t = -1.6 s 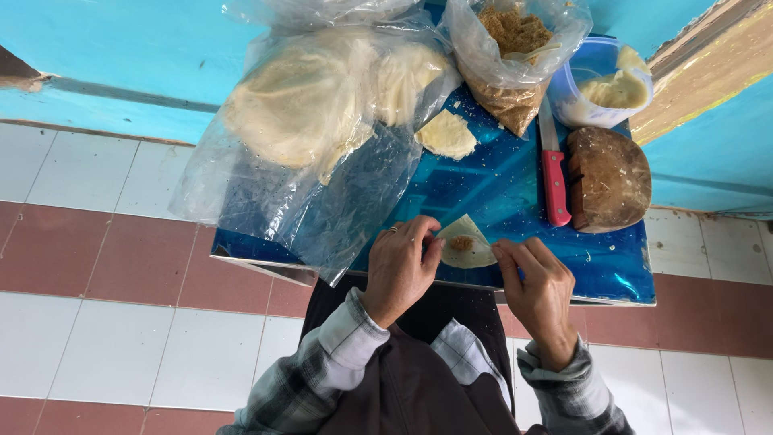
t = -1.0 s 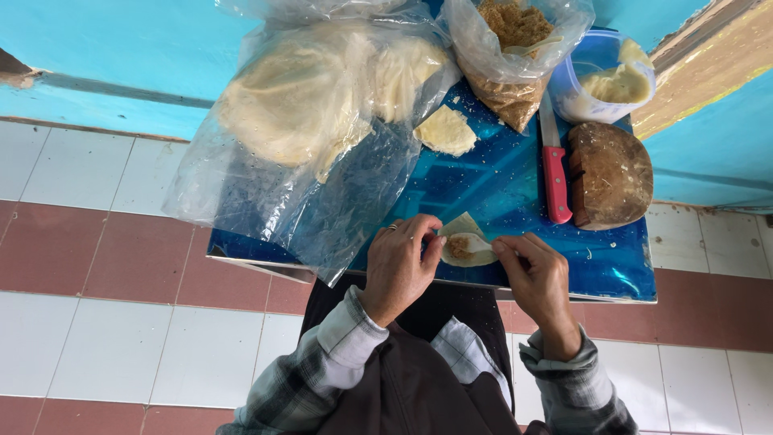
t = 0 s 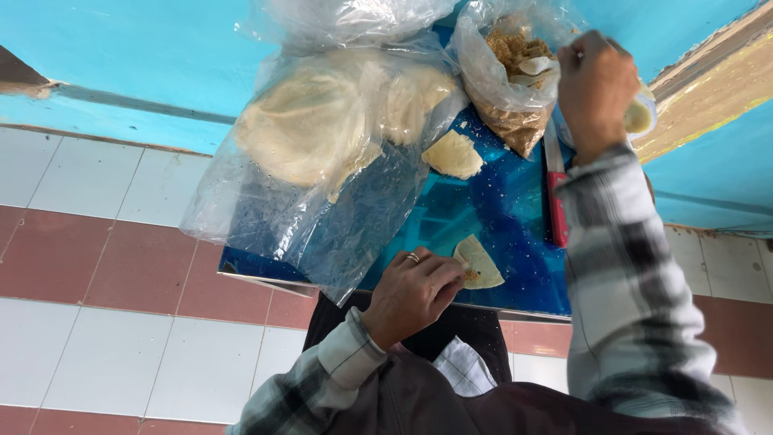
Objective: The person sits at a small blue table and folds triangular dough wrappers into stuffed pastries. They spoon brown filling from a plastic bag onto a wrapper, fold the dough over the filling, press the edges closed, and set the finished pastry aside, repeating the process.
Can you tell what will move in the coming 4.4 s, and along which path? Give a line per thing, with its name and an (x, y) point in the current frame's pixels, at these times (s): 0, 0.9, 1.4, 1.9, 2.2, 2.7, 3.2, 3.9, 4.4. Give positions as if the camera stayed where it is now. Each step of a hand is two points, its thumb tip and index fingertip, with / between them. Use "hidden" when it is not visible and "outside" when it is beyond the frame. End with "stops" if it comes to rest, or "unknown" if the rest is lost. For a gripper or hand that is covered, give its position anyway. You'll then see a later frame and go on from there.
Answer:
triangular dough wrapper: (477, 266) (472, 258) (467, 256) (466, 251) (467, 249) (465, 247) (468, 245) (470, 239) (470, 225)
left hand: (460, 285)/(460, 272) (454, 279)/(459, 267) (449, 273)/(459, 263) (453, 260)/(454, 252) (455, 261)/(454, 257) (456, 255)/(456, 251) (458, 252)/(459, 245) (458, 234)/(461, 232) (459, 224)/(464, 217)
right hand: (567, 53)/(576, 51) (491, 270)/(502, 263) (464, 284)/(475, 265) (462, 260)/(469, 250) (465, 270)/(471, 257) (465, 250)/(474, 243) (469, 241)/(475, 235) (472, 244)/(479, 235) (475, 236)/(479, 218)

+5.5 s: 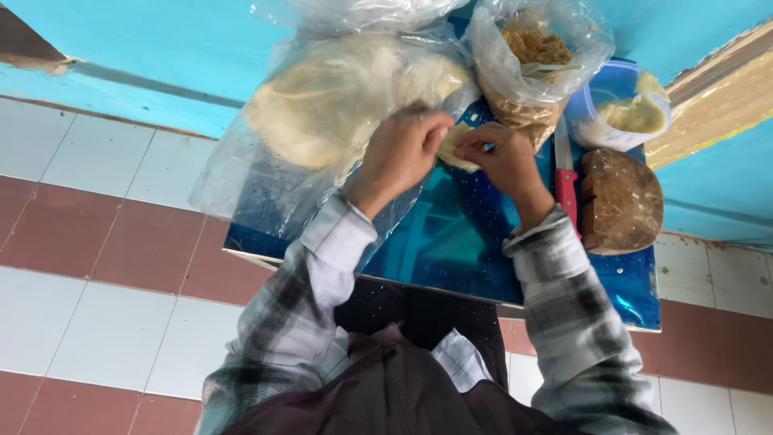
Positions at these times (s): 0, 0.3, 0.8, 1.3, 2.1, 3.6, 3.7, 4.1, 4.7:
triangular dough wrapper: (458, 147) (465, 144) (472, 133) (468, 227) (476, 235) (466, 247) (463, 247) (457, 249) (459, 253)
left hand: (443, 126)/(447, 121) (438, 159)/(449, 146) (436, 161)/(440, 153) (438, 179)/(450, 165) (458, 247)/(447, 238) (445, 248)/(449, 221) (444, 254)/(446, 233) (450, 275)/(448, 258) (445, 282)/(444, 267)
right hand: (458, 151)/(462, 142) (471, 136)/(471, 136) (487, 120)/(489, 121) (465, 244)/(474, 234) (595, 134)/(612, 129) (484, 239)/(491, 206) (481, 245)/(477, 220) (461, 273)/(469, 230) (452, 289)/(472, 236)

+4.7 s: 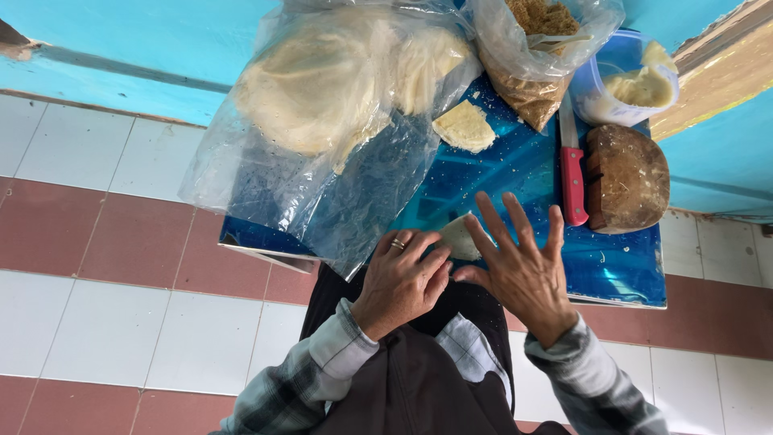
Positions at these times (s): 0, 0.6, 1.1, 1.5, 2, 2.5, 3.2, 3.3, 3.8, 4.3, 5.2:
small white plastic spoon: (552, 40) (552, 40) (552, 40) (545, 45) (544, 32) (530, 34) (572, 35) (571, 35) (580, 37) (581, 37) (491, 230)
left hand: (446, 268)/(445, 252) (447, 269)/(445, 251) (446, 270)/(446, 254) (441, 269)/(441, 251) (440, 266)/(442, 249) (436, 265)/(439, 254) (442, 252)/(435, 249) (441, 252)/(435, 249) (446, 256)/(431, 241) (441, 254)/(430, 248) (433, 247)/(425, 238)
right hand: (452, 274)/(471, 219) (459, 281)/(475, 230) (583, 104)/(588, 89) (556, 44)/(569, 33) (565, 13)/(558, 17) (551, 17)/(546, 16) (601, 32)/(593, 30) (601, 32)/(593, 32) (608, 34)/(601, 36) (613, 37)/(606, 35) (527, 228)/(518, 223)

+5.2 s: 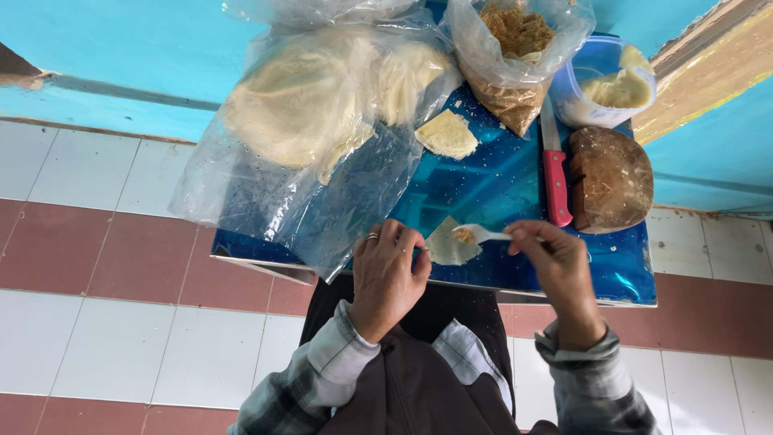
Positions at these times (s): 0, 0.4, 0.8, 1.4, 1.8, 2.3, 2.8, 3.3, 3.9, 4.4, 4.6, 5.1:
small white plastic spoon: (482, 234) (467, 245) (485, 233) (534, 55) stops
triangular dough wrapper: (452, 244) (452, 244) (452, 244) (452, 244) (458, 244) (453, 240) (456, 242) (453, 240) (451, 232) stops
left hand: (425, 253)/(417, 245) (426, 251)/(416, 245) (429, 254)/(415, 249) (437, 256)/(430, 251) (449, 255)/(441, 244) (443, 265)/(445, 253) (445, 266)/(446, 255) (443, 270)/(448, 255) (442, 249)/(450, 236) (441, 231)/(439, 221) (441, 253)/(442, 239) (443, 235)/(436, 230)
right hand: (519, 231)/(511, 227) (503, 250)/(498, 245) (529, 236)/(523, 238) (571, 65)/(572, 46) (475, 258)/(485, 244) (471, 248)/(476, 240) (474, 253)/(483, 247) (465, 256)/(476, 245) (457, 253)/(459, 241) (454, 254)/(457, 242) (451, 242)/(456, 234) (451, 244)/(454, 236)

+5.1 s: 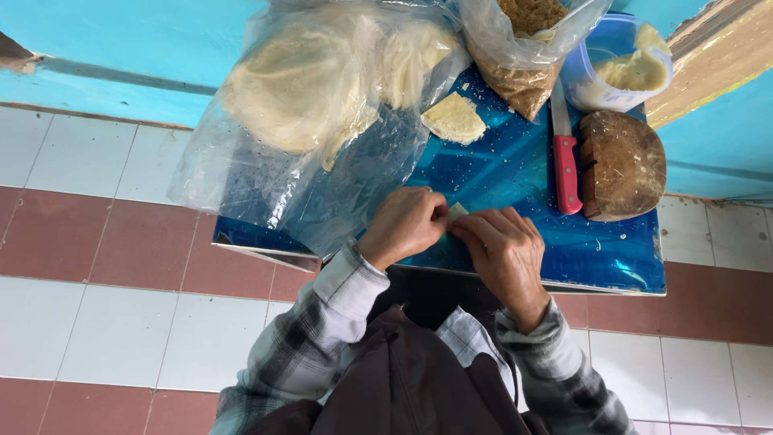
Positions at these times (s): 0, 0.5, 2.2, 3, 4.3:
triangular dough wrapper: hidden hidden hidden (459, 115) (474, 218)
left hand: (447, 223)/(440, 218) (444, 222)/(445, 219) (450, 123)/(449, 111) (443, 125)/(440, 95) (457, 244)/(459, 233)
right hand: (455, 232)/(459, 224) (460, 226)/(465, 218) outside (468, 99)/(471, 96) (598, 102)/(619, 83)

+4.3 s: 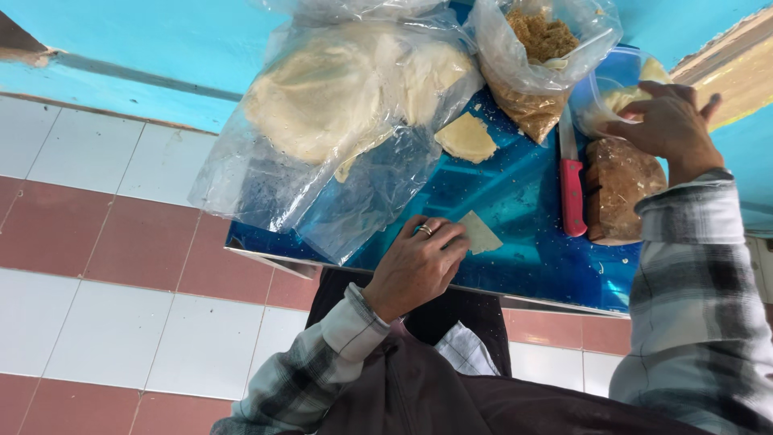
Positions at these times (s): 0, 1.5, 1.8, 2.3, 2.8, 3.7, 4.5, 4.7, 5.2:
small white plastic spoon: (557, 63) (557, 63) (557, 63) (557, 63) (557, 63) (563, 55) (575, 51) (577, 47) (503, 212)
left hand: (460, 258)/(462, 248) (456, 259)/(459, 247) (457, 259)/(461, 247) (456, 258)/(460, 248) (457, 263)/(461, 251) (456, 265)/(460, 252) (456, 261)/(461, 250) (453, 259)/(460, 246) (443, 239)/(432, 235)
right hand: (598, 129)/(619, 112) (502, 236)/(473, 224) (514, 227)/(488, 217) (625, 138)/(633, 110) (581, 69)/(577, 60) (581, 43)/(580, 42) (601, 48)/(597, 53) (608, 49)/(602, 55) (539, 207)/(531, 210)

